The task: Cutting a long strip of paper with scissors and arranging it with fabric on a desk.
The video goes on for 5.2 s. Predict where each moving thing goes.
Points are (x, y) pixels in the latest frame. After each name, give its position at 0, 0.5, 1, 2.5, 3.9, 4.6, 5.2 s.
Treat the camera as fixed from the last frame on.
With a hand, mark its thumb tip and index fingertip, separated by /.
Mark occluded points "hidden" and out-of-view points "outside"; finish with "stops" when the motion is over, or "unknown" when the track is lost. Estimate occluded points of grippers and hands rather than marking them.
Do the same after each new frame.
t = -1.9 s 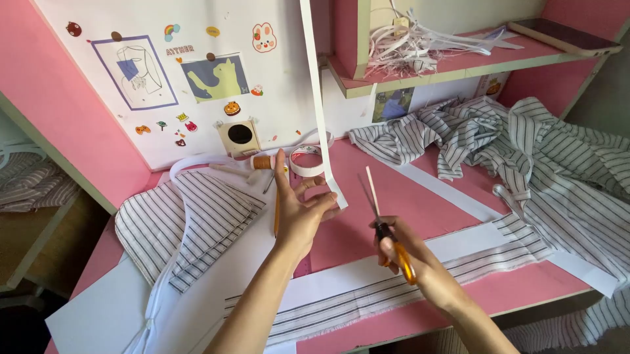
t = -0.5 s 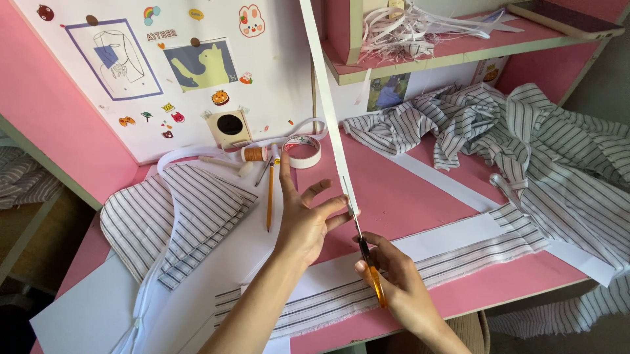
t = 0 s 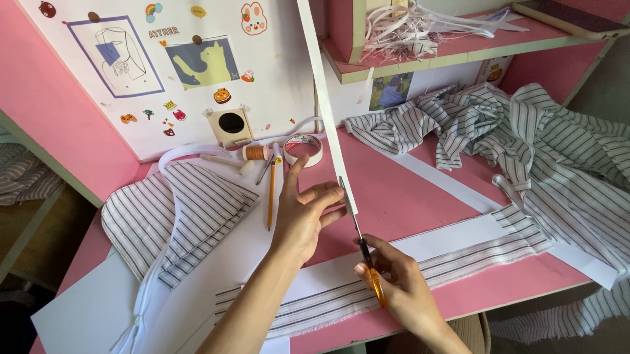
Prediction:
orange-handled scissors: (363, 246) (362, 246) (361, 247) (364, 243) (358, 236) (363, 236) (361, 232)
long white paper strip: (327, 110) (325, 110) (324, 112) (331, 115) (326, 110) (328, 77) (325, 78)
left hand: (341, 190)/(309, 154) (336, 186)/(321, 165) (333, 187)/(313, 177) (338, 194)/(310, 191) (327, 177)/(328, 178) (345, 165)/(345, 166) (340, 161)/(343, 164)
right hand: (356, 267)/(354, 242) (355, 269)/(352, 241) (352, 270)/(354, 238) (358, 258)/(357, 252) (349, 258)/(349, 233) (353, 258)/(350, 236) (353, 255)/(353, 230)

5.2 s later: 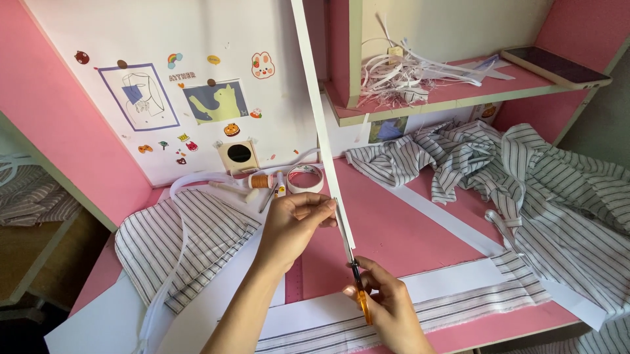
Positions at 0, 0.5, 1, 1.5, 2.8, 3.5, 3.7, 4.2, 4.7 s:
orange-handled scissors: (354, 267) (354, 284) (366, 280) (351, 262) (332, 241) (333, 238) (334, 237) (338, 242) (328, 235)
long white paper strip: (322, 130) (314, 135) (314, 140) (312, 137) (314, 144) (312, 137) (313, 137) (310, 136) (304, 131)
left hand: (334, 204)/(337, 205) (322, 200)/(325, 202) (320, 202)/(323, 202) (319, 205)/(323, 202) (321, 207)/(325, 207) (322, 206)/(326, 204) (322, 207)/(326, 207) (323, 207)/(328, 209) (314, 204)/(318, 204)
right hand: (345, 290)/(347, 264) (349, 297)/(346, 298) (363, 294)/(360, 292) (345, 275)/(338, 272) (321, 253)/(317, 238) (319, 254)/(321, 236) (318, 254)/(322, 234) (330, 257)/(323, 244) (315, 241)/(315, 240)

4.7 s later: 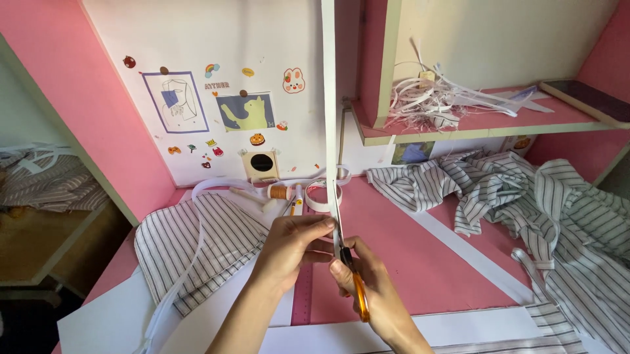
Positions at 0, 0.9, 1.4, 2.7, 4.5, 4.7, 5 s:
orange-handled scissors: (345, 256) (389, 307) (359, 286) (346, 252) (355, 288) (386, 305) (368, 274)
long white paper strip: (331, 148) (333, 153) (336, 159) (335, 154) (333, 128) (333, 131) (335, 138)
left hand: (334, 222)/(338, 222) (334, 221)/(338, 222) (337, 233)/(338, 241) (334, 235)/(344, 238) (335, 233)/(339, 236) stops
right hand: (331, 261)/(331, 260) (393, 330)/(380, 329) (350, 307)/(348, 297) (326, 263)/(329, 250) (345, 302)/(344, 295) (376, 325)/(377, 317) (355, 290)/(362, 292)

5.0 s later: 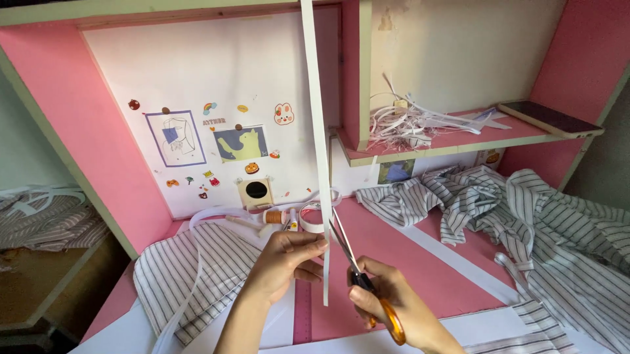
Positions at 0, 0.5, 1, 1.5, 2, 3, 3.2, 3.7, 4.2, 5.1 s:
orange-handled scissors: (359, 276) (338, 239) (331, 221) (329, 222) (329, 220) (329, 206) (324, 197) (322, 196) (323, 206) (317, 180)
right hand: (349, 290)/(355, 294) (323, 246)/(325, 250) (308, 224)/(313, 234) (308, 226)/(314, 235) (309, 227)/(319, 237) (308, 210)/(322, 224) (301, 201)/(308, 211) (303, 195)/(309, 214) (301, 208)/(312, 221) (293, 182)/(307, 199)

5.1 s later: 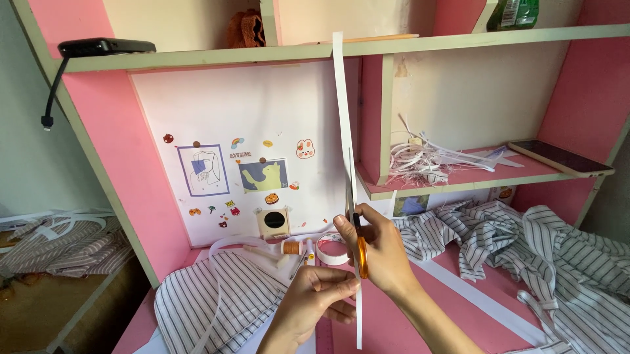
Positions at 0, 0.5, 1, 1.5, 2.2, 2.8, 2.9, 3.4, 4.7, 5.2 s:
orange-handled scissors: (355, 218) (355, 220) (362, 232) (357, 193) (353, 181) (353, 183) (354, 183) (357, 188) (348, 151) (348, 153)
right hand: (333, 219)/(345, 236) (335, 220)/(352, 240) (346, 233)/(351, 249) (340, 190)/(360, 214) (330, 179)/(346, 198) (330, 188)/(345, 192) (330, 188)/(345, 192) (339, 185)/(352, 208) (324, 148)/(350, 171) (323, 155)/(358, 175)

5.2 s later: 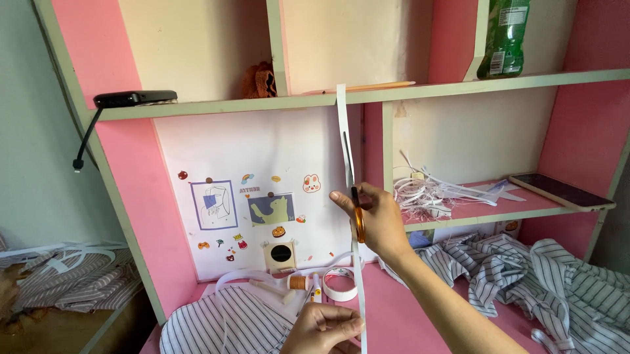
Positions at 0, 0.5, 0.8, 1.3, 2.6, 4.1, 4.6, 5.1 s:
orange-handled scissors: (354, 193) (360, 191) (360, 189) (349, 169) (353, 162) (352, 160) (375, 163) (429, 191)
long white paper strip: (353, 230) (355, 231) (356, 230) (352, 226) (354, 225) hidden (373, 219) (428, 232)
right hand: (330, 195)/(364, 213) (342, 186)/(360, 213) (340, 184)/(365, 208) (329, 163)/(342, 185) (334, 155)/(342, 179) (329, 157)/(366, 176) (350, 159)/(358, 177) (401, 192)/(412, 203)

